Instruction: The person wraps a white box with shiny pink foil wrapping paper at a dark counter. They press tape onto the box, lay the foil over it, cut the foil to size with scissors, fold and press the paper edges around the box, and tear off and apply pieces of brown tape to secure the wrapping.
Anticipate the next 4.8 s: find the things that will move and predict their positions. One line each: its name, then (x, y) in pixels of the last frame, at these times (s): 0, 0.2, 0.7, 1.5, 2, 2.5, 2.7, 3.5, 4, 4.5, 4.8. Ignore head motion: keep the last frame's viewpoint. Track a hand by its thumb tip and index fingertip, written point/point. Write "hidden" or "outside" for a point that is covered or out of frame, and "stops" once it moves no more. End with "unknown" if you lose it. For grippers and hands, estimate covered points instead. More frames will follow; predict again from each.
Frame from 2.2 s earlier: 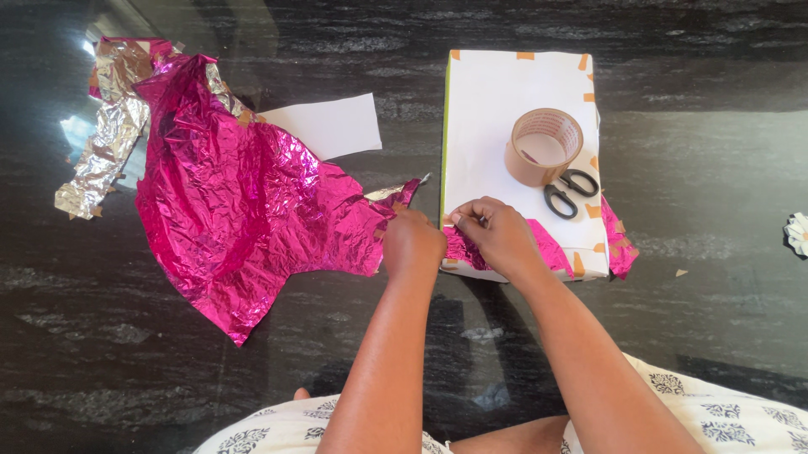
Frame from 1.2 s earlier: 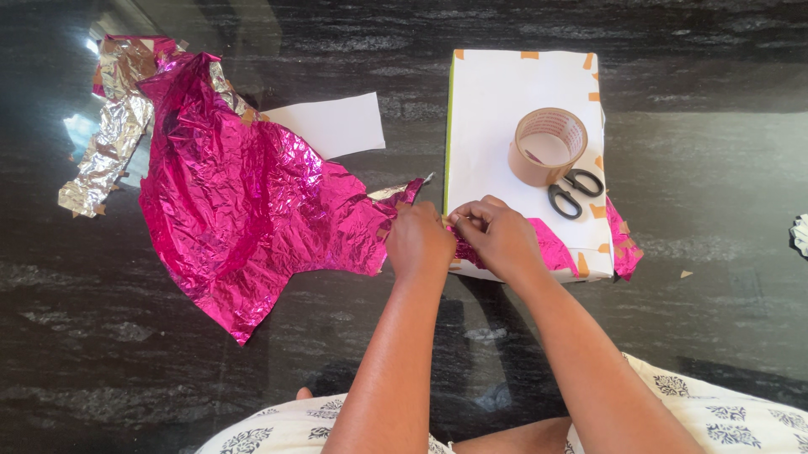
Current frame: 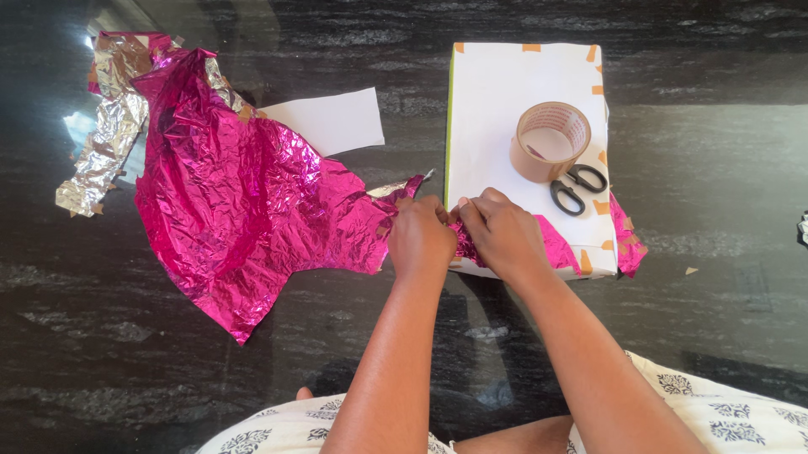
large pink and silver foil sheet: (237, 190) (237, 190) (237, 190) (237, 190) (237, 190) (237, 190) (237, 190) (237, 190) (246, 201) (262, 196) (370, 235)
left hand: (447, 223)/(441, 225) (454, 214)/(440, 226) (448, 223)/(440, 224) (451, 222)/(440, 225) (447, 224)/(431, 226) (437, 226)/(429, 232) (437, 234)/(429, 237) (388, 223)/(378, 226) (390, 256)/(361, 243) (416, 208)/(402, 209) (518, 184)/(495, 198)
right hand: (463, 203)/(467, 218) (465, 203)/(464, 217) (481, 198)/(477, 191) (478, 218)/(461, 208) (478, 221)/(454, 207) (608, 193)/(602, 181) (626, 220)/(624, 217) (604, 182)/(597, 184) (566, 208)/(575, 198) (451, 253)/(443, 229) (473, 239)/(476, 190)

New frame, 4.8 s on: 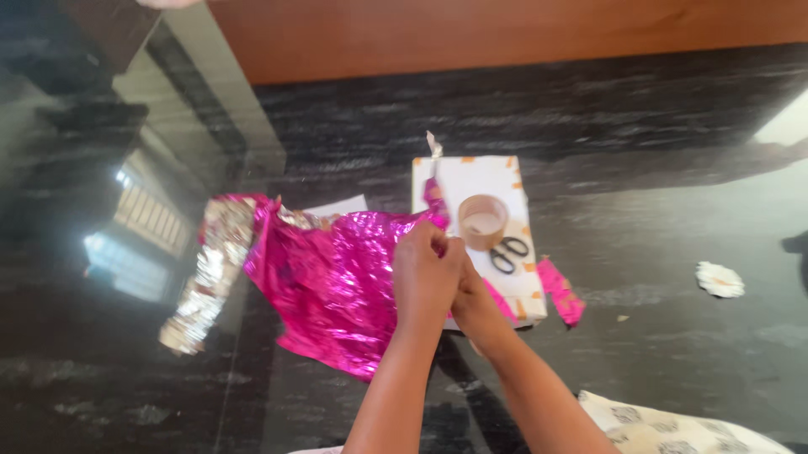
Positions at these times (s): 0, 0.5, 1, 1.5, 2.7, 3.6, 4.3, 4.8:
large pink and silver foil sheet: (338, 277) (574, 440) outside outside (534, 371) (531, 254) (479, 247) (461, 238)
left hand: (458, 241)/(444, 252) (386, 362)/(412, 343) (358, 356)/(380, 335) (371, 369)/(383, 337) (359, 301)/(355, 282) (346, 254)/(354, 239) (390, 252)/(390, 246) (360, 244)/(354, 232)
right hand: (430, 284)/(432, 247) (795, 319)/(702, 290) outside (755, 402)/(671, 371) (628, 315)/(604, 306) (620, 232)/(627, 205) (560, 234)/(552, 220) (605, 220)/(595, 200)

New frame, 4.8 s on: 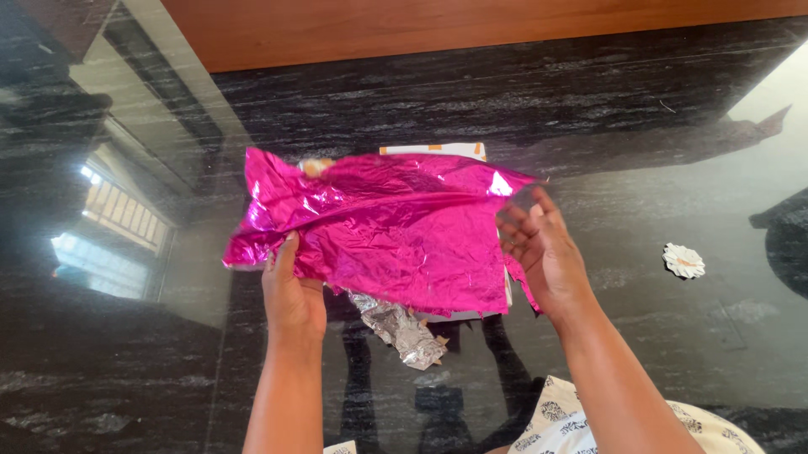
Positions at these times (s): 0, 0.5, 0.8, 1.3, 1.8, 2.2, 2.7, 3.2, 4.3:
large pink and silver foil sheet: (391, 230) (422, 228) (421, 215) (419, 234) (474, 179) (592, 173) (647, 202) (608, 245) (593, 263)
left hand: (293, 240)/(288, 228) (399, 305)/(398, 268) (377, 296)/(369, 286) (383, 303)/(372, 322) (319, 284)/(318, 284) (289, 259)/(286, 260) (275, 257)/(278, 252) (305, 284)/(309, 261) (392, 268)/(385, 271)
right hand: (536, 206)/(532, 187) (506, 233)/(497, 224) (509, 233)/(498, 225) (505, 238)/(495, 228) (583, 214)/(583, 191) (716, 210)/(706, 184) outside/(794, 213) (582, 209)/(582, 196) (474, 245)/(476, 241)

